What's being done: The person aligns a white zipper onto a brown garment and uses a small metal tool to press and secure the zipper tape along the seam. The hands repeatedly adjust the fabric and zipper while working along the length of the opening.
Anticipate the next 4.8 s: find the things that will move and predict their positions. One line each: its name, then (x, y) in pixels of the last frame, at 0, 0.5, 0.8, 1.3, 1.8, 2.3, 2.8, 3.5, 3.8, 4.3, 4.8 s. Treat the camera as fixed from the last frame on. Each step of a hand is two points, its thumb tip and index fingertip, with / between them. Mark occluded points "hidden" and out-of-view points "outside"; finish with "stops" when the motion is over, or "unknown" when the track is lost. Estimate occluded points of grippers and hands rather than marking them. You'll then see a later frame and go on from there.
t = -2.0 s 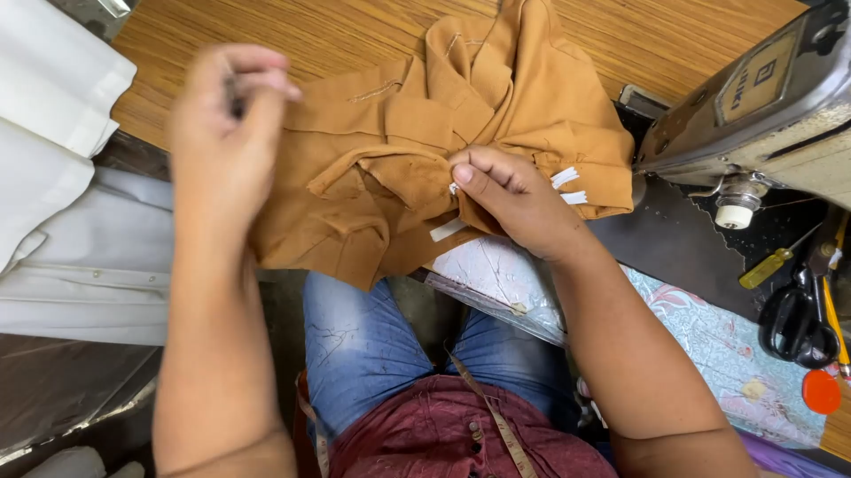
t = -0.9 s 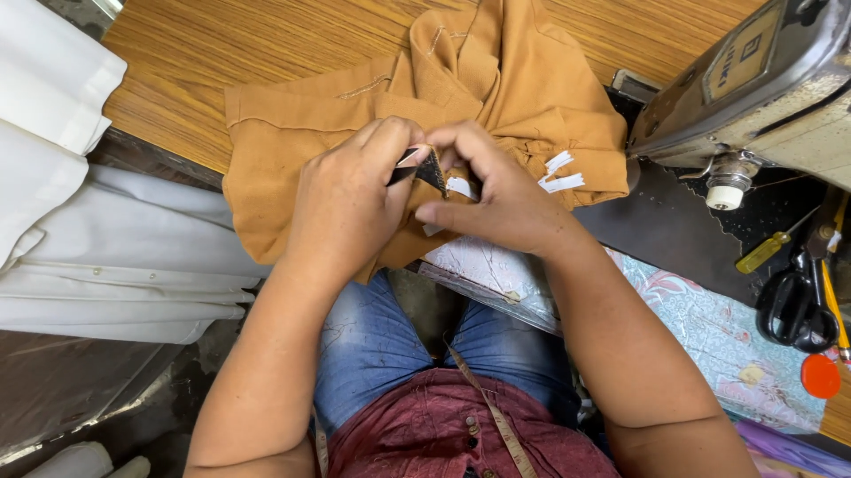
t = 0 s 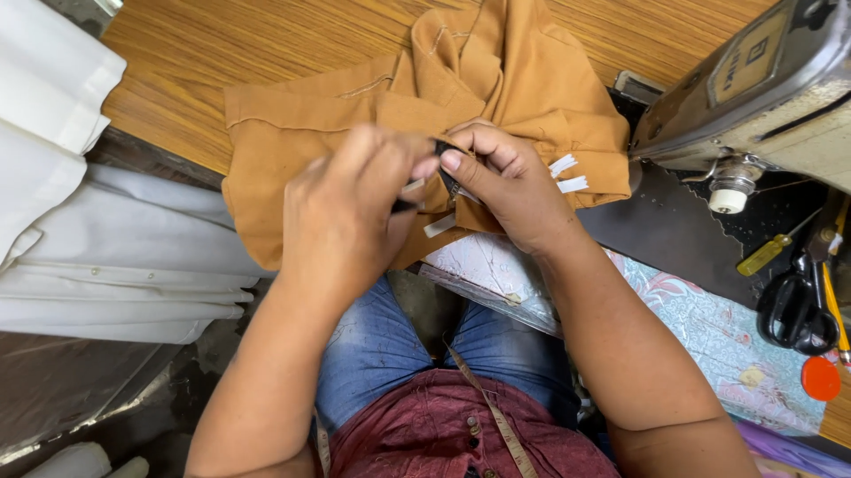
brown garment with white zipper: (439, 130) (430, 134) (433, 135) (440, 134) (442, 127) (447, 126) (447, 128) (446, 126) (449, 128) (454, 127) (458, 130)
small black metal thread snips: (404, 199) (414, 213) (399, 225) (406, 191) (424, 182) (422, 189) (415, 197) (445, 225) (429, 183) (436, 182) (443, 190)
left hand: (405, 172)/(413, 160) (423, 210)/(412, 197) (403, 242)/(419, 179) (437, 220)/(402, 170) (424, 198)/(401, 180) (427, 198)/(402, 182) (429, 203)/(399, 189) (459, 232)/(435, 217) (441, 191)/(410, 183) (445, 195)/(420, 170) (453, 201)/(423, 186)
right hand: (444, 155)/(428, 168) (448, 156)/(446, 166) (448, 148)/(435, 163) (454, 142)/(448, 169) (455, 143)/(454, 170) (452, 148)/(464, 182) (446, 155)/(457, 190) (483, 119)/(475, 139) (479, 124)/(472, 145) (478, 126)/(471, 149) (470, 129)/(465, 153)

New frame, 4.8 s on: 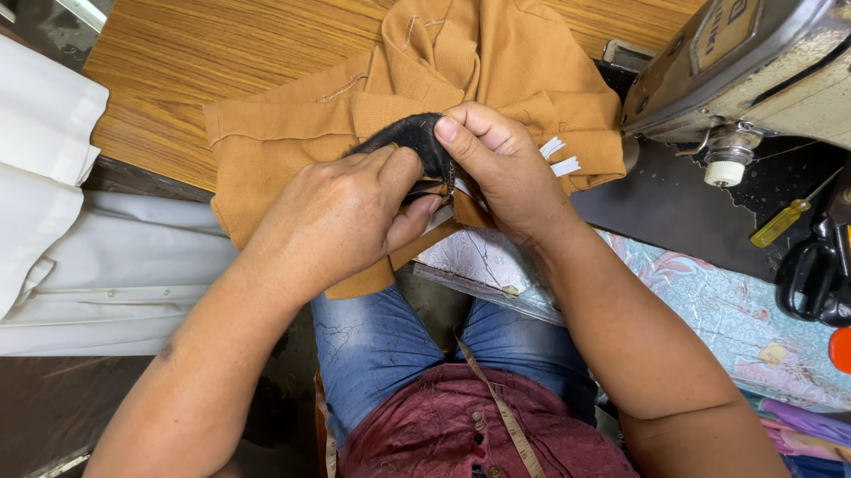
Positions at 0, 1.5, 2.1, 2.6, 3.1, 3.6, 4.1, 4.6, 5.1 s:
brown garment with white zipper: (428, 126) (423, 124) (392, 142) (396, 138) (397, 141) (392, 158) (406, 145) (415, 138) (414, 144)
small black metal thread snips: (420, 190) (286, 152) (276, 243) (365, 221) (351, 258) (283, 167) (397, 236) (444, 312) (416, 230)
left hand: (431, 200)/(398, 188) (320, 150)/(320, 127) (295, 246)/(310, 206) (349, 233)/(340, 225) (343, 262)/(335, 241) (279, 158)/(284, 124) (435, 225)/(417, 190) (445, 316)/(454, 294) (425, 210)/(424, 195)
right hand: (440, 125)/(438, 149) (436, 130)/(405, 142) (416, 183)/(409, 172) (397, 214)/(395, 201) (422, 169)/(415, 166) (416, 190)/(444, 215) (411, 165)/(408, 210) (418, 155)/(453, 196) (414, 158)/(430, 203)

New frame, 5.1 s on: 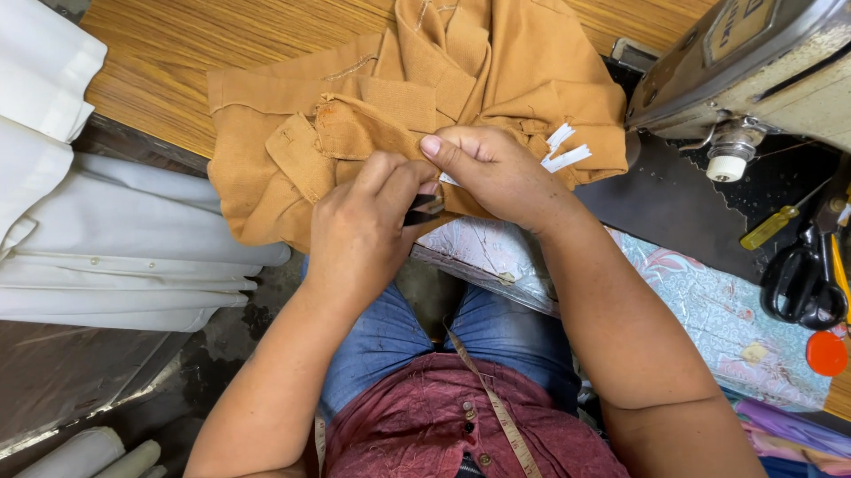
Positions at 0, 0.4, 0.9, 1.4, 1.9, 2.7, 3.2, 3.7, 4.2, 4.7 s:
brown garment with white zipper: (425, 122) (422, 124) (418, 125) (413, 123) (401, 126) (410, 130) (405, 131) (399, 134) (390, 121) (421, 119)
small black metal thread snips: (420, 210) (458, 299) (405, 232) (403, 179) (404, 189) hidden hidden (306, 133) (304, 132) (148, 75)
left hand: (430, 190)/(432, 175) (459, 302)/(470, 292) (429, 243)/(425, 213) (422, 177)/(411, 159) (422, 186)/(414, 173) (443, 202)/(443, 218) (441, 218)/(445, 228) (329, 142)/(315, 138) (328, 126)/(329, 122) (162, 57)/(164, 22)
right hand: (424, 137)/(436, 183) (428, 137)/(455, 178) (425, 132)/(443, 172) (443, 183)/(450, 175) (442, 182)/(442, 180) (471, 188)/(467, 199) (485, 189)/(477, 197) (371, 153)/(368, 114) (362, 172)/(343, 150) (391, 160)/(370, 149)

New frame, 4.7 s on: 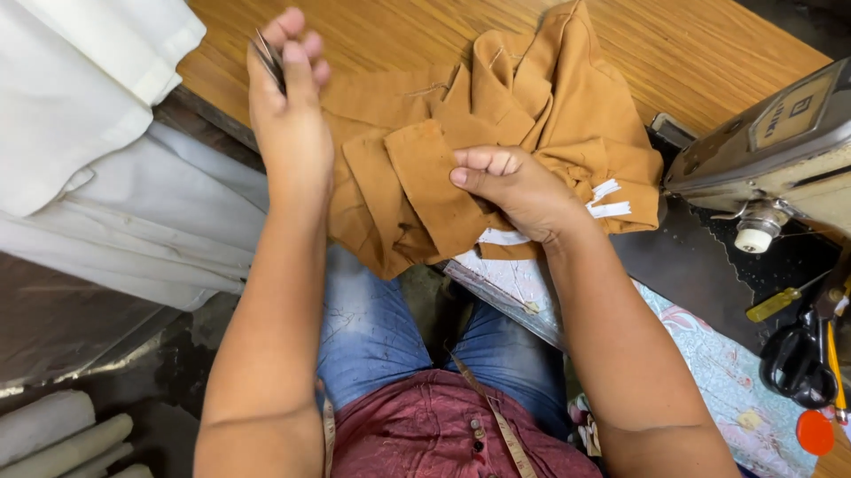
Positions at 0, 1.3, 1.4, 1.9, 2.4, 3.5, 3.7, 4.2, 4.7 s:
small black metal thread snips: (270, 62) (441, 207) (434, 209) (411, 190) (418, 208) (398, 192) (420, 196) (420, 181) (413, 206)
left hand: (291, 50)/(293, 21) (457, 216)/(444, 200) (456, 211)/(434, 205) (436, 184)/(439, 182) (448, 210)/(433, 181) (436, 179)/(442, 138) (449, 195)/(450, 162) (446, 179)/(446, 150) (436, 200)/(432, 185)
right hand: (452, 177)/(431, 164) (463, 191)/(449, 145) (462, 193)/(446, 133) (463, 174)/(451, 119) (454, 188)/(441, 126) (464, 173)/(443, 122) (481, 172)/(454, 123) (463, 185)/(461, 196) (523, 139)/(517, 139)

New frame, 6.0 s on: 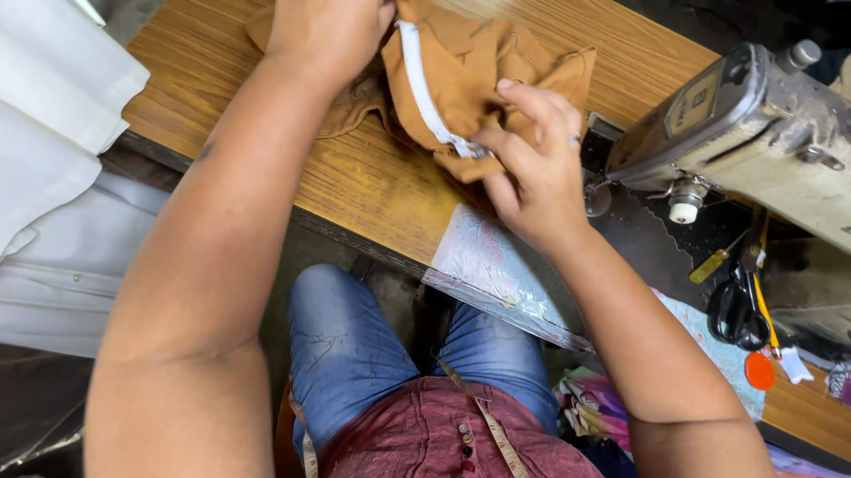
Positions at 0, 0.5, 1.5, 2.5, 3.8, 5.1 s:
brown garment with white zipper: (445, 77) (425, 144) (442, 130) (443, 147) (441, 153) (439, 160)
small black metal thread snips: hidden (292, 146) (393, 202) (397, 209) (386, 208) (399, 252)
right hand: (481, 160)/(475, 143) (423, 240)/(409, 223) (424, 211)/(424, 159) (429, 234)/(421, 166) (433, 243)/(420, 164) (437, 240)/(423, 156)

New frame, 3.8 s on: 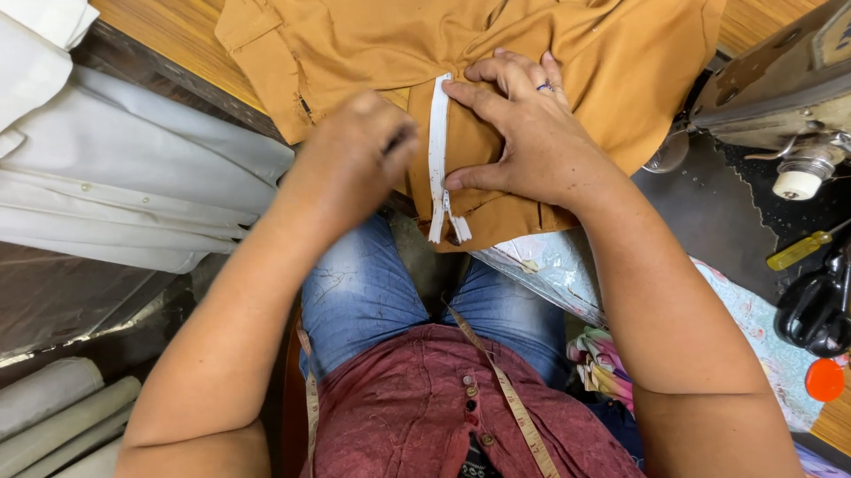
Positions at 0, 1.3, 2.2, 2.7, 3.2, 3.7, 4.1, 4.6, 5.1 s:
brown garment with white zipper: (472, 73) (469, 82) (481, 62) (484, 64) (483, 55) (478, 51) (479, 43) stops
small black metal thread snips: (396, 141) (404, 199) hidden hidden hidden hidden (423, 214) (441, 157) (446, 154)
left hand: (409, 140)/(398, 138) (416, 201)/(425, 188) (420, 213)/(445, 207) (450, 201)/(465, 196) (433, 206)/(460, 209) (427, 211)/(461, 207) (438, 211)/(450, 166) (435, 140)/(449, 113) (420, 134)/(454, 99)
right hand: (450, 188)/(444, 86) (456, 185)/(449, 76) (463, 138)/(462, 62) (463, 132)/(463, 63) (467, 111)/(461, 65) (461, 159)/(458, 65) (459, 167)/(472, 52) (477, 127)/(473, 67) (478, 120)/(470, 78)

